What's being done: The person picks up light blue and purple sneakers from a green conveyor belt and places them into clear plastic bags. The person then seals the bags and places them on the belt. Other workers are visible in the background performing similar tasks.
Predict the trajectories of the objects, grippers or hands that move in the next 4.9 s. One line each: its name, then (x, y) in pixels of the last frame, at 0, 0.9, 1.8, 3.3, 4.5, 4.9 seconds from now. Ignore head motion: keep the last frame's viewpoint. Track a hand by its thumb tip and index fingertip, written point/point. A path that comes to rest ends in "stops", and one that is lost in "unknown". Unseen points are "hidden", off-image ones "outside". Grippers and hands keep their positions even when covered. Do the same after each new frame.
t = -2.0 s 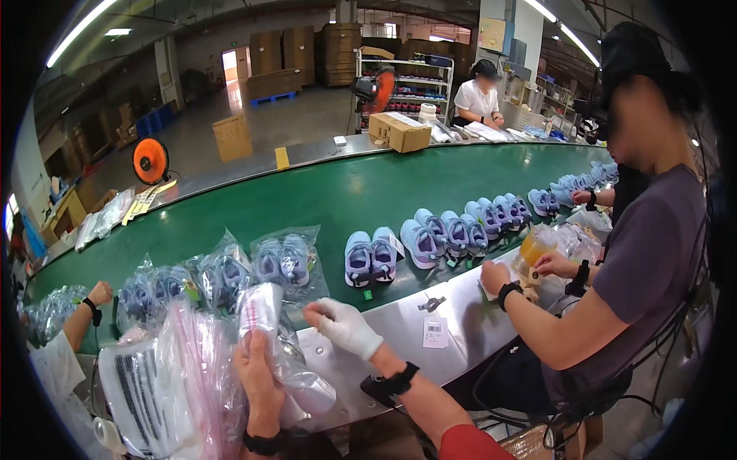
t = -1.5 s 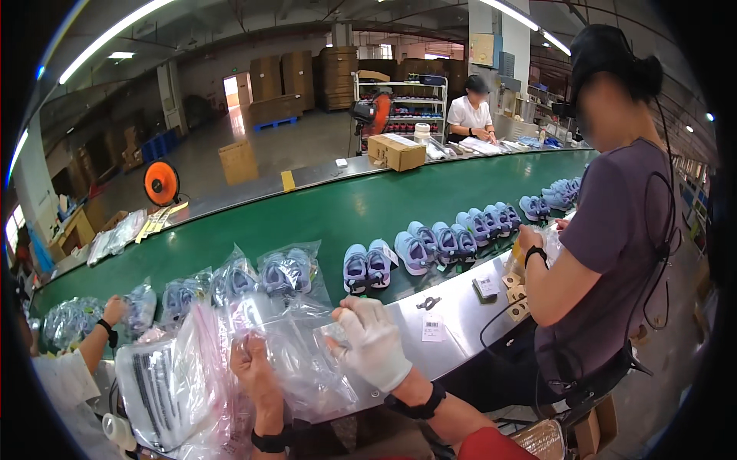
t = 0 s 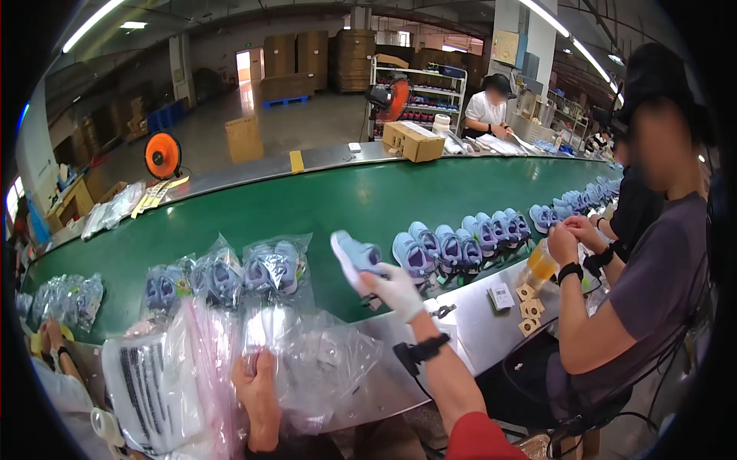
pair of blue and purple sneakers: (359, 262) (315, 366) (285, 254) (279, 266) stops
clear plastic bag: (309, 359) (309, 376) (284, 258) (282, 269) stops
clear plastic bag: hidden hidden (300, 327) (307, 346) (315, 353) (340, 341)
left hand: (265, 352)/(267, 363) (355, 379)/(350, 377) (334, 358)/(326, 360) (316, 374)/(319, 381) (303, 348)/(308, 348) (296, 339)/(297, 341)
right hand: (366, 281)/(368, 276) (325, 413)/(326, 401) (279, 280)/(287, 270) (350, 362)/(350, 342) (338, 364)/(335, 361) (394, 321)/(399, 314)

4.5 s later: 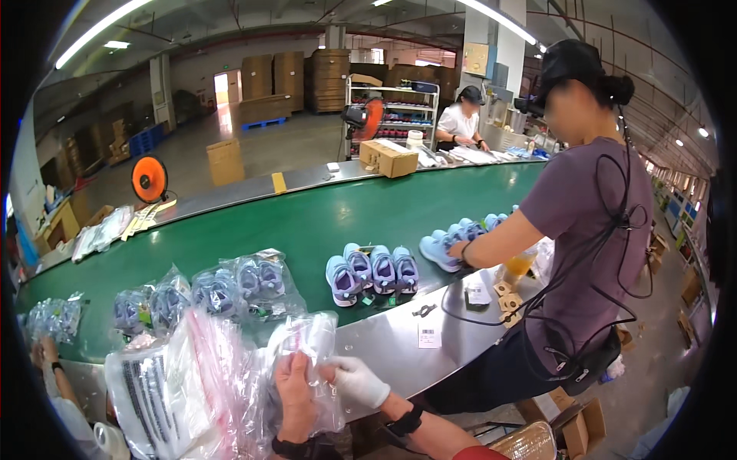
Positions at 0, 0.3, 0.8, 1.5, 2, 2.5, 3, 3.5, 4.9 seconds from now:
pair of blue and purple sneakers: (349, 274) (349, 274) (349, 274) (342, 275) (334, 272) (381, 315) (371, 335) (351, 348) (289, 277)
clear plastic bag: (304, 362) (334, 344) (339, 345) (325, 340) (326, 342) (340, 342) (377, 332) (369, 330) (289, 277)
left hand: (291, 357)/(296, 357) (284, 346)/(285, 348) (344, 381)/(338, 388) (272, 355)/(276, 362) (281, 357)/(285, 371) (298, 321)/(302, 320) (434, 334)/(426, 337) (410, 317)/(411, 310) (295, 351)/(306, 361)
right hand: (328, 372)/(325, 370) (381, 321)/(385, 313) (316, 344)/(306, 328) (332, 309)/(341, 289) (324, 296)/(335, 288) (430, 334)/(418, 319) (378, 372)/(364, 359) (338, 381)/(327, 369) (395, 322)/(400, 312)

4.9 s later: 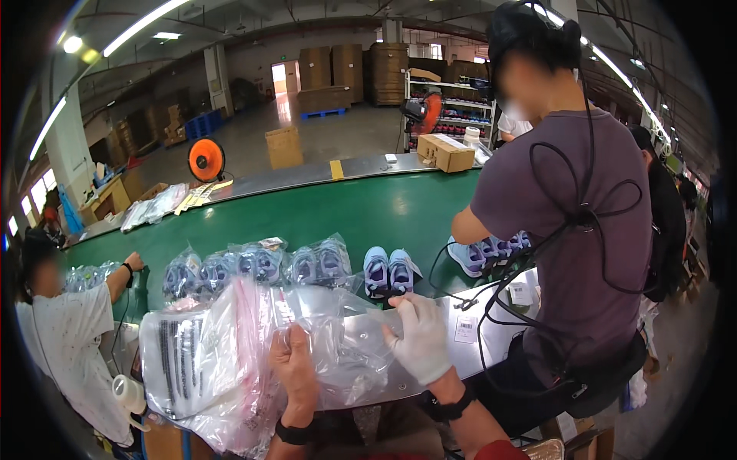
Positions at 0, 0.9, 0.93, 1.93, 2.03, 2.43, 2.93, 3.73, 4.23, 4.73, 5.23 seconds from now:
pair of blue and purple sneakers: (388, 271) (388, 271) (388, 271) (381, 239) (393, 220) (387, 235) (379, 318) (368, 353) (357, 343) (356, 290) (329, 252)
clear plastic bag: (336, 343) (332, 332) (333, 331) (323, 357) (327, 355) (263, 359) (320, 322) (350, 336) (360, 338) (360, 289) (331, 253)
left hand: (295, 329)/(303, 340) (303, 337)/(304, 348) (304, 336)/(304, 349) (232, 331)/(247, 338) (244, 326)/(255, 331) (180, 377)/(175, 346) (285, 283)/(292, 291) (390, 294)/(381, 300) (410, 362)/(410, 358) (410, 348)/(407, 345) (314, 308)/(318, 308)
right hand: (396, 319)/(402, 310) (374, 278)/(384, 266) (369, 284)/(382, 273) (432, 236)/(401, 239) (440, 225)/(404, 225) (404, 222)/(393, 236) (444, 309)/(422, 300) (372, 404)/(374, 389) (365, 349)/(366, 341) (350, 327)/(347, 315) (348, 306)/(347, 308)

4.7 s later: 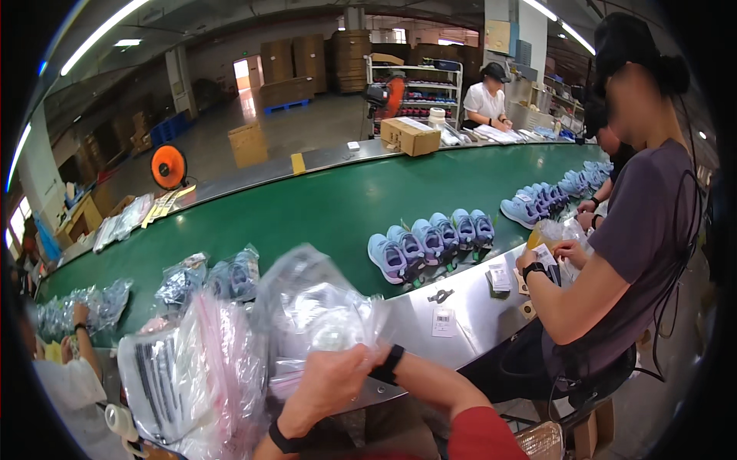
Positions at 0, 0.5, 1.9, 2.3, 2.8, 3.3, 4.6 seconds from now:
pair of blue and purple sneakers: (309, 301) (278, 262) stops
pair of blue and purple sneakers: (395, 254) (395, 254) (395, 254) (383, 242) (345, 316) (354, 338) (282, 266)
clear plastic bag: (311, 301) (281, 262) stops
clear plastic bag: hidden (295, 331) (340, 309) (338, 318) (341, 324) (362, 345) (286, 265)
left hand: (370, 361)/(367, 357) (269, 323)/(274, 322) (294, 324)/(299, 333) (289, 318)/(296, 323) (372, 313)/(370, 322) (409, 348)/(404, 352) (279, 322)/(288, 325)
right hand: (312, 336)/(308, 323) (308, 314)/(309, 315) (385, 270)/(390, 253) (394, 257)/(399, 252) (388, 354)/(398, 340) (361, 369)/(355, 357) (396, 315)/(401, 305)

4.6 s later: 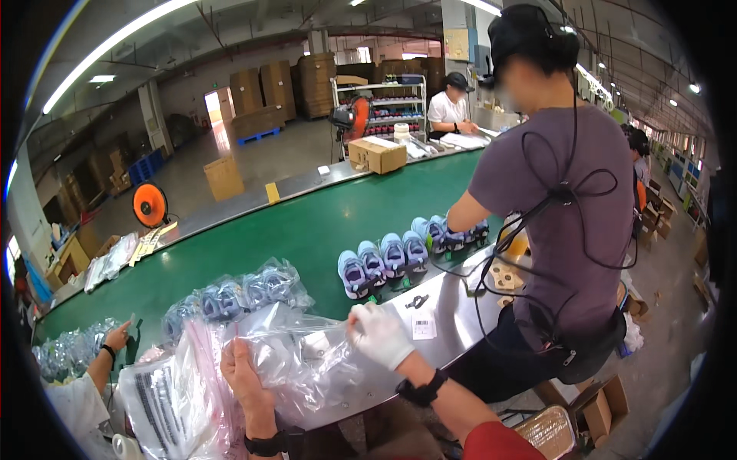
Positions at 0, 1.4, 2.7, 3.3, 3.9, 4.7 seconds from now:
pair of blue and purple sneakers: (362, 268) (343, 258) (315, 328) (281, 276) (261, 278) (261, 278)
clear plastic bag: (299, 356) (291, 338) (298, 336) (281, 277) (262, 278) (262, 278)
clear plastic bag: hidden hidden hidden (292, 298) (293, 340) (301, 336)
left hand: (240, 341)/(248, 344) (256, 340)/(263, 348) (315, 376)/(318, 376) (320, 329)/(317, 334) (276, 339)/(280, 339) (335, 382)/(332, 382)
right hand: (342, 331)/(347, 321) (357, 275)/(358, 270) (320, 369)/(316, 360) (280, 301)/(282, 292) (327, 357)/(324, 358) (308, 352)/(307, 344)

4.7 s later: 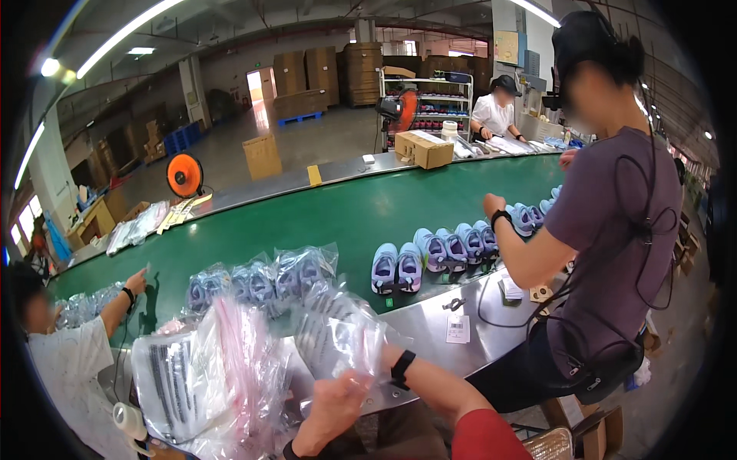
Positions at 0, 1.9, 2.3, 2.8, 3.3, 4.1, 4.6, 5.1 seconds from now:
pair of blue and purple sneakers: (396, 267) (369, 353) (361, 325) (335, 260) stops
pair of blue and purple sneakers: (439, 248) (439, 248) (439, 248) (439, 248) (439, 248) (439, 248) (421, 246) (451, 229)
clear plastic bag: (337, 333) (358, 343) (370, 313) (336, 262) stops
clear plastic bag: hidden hidden hidden (351, 305) (363, 343) (369, 329) (384, 322) (388, 318)
left hand: (363, 384)/(360, 383) (370, 354)/(369, 357) (400, 327)/(392, 329) (359, 325)/(361, 331) (321, 326)/(331, 331) (392, 371)/(384, 374) (347, 325)/(352, 336) (348, 309)/(358, 315)
right hand: (336, 348)/(336, 339) (372, 386)/(373, 367) (354, 380)/(358, 362) (332, 300)/(341, 292) (403, 334)/(407, 337) (366, 349)/(359, 328) (419, 265)/(427, 253) (481, 248)/(469, 241)

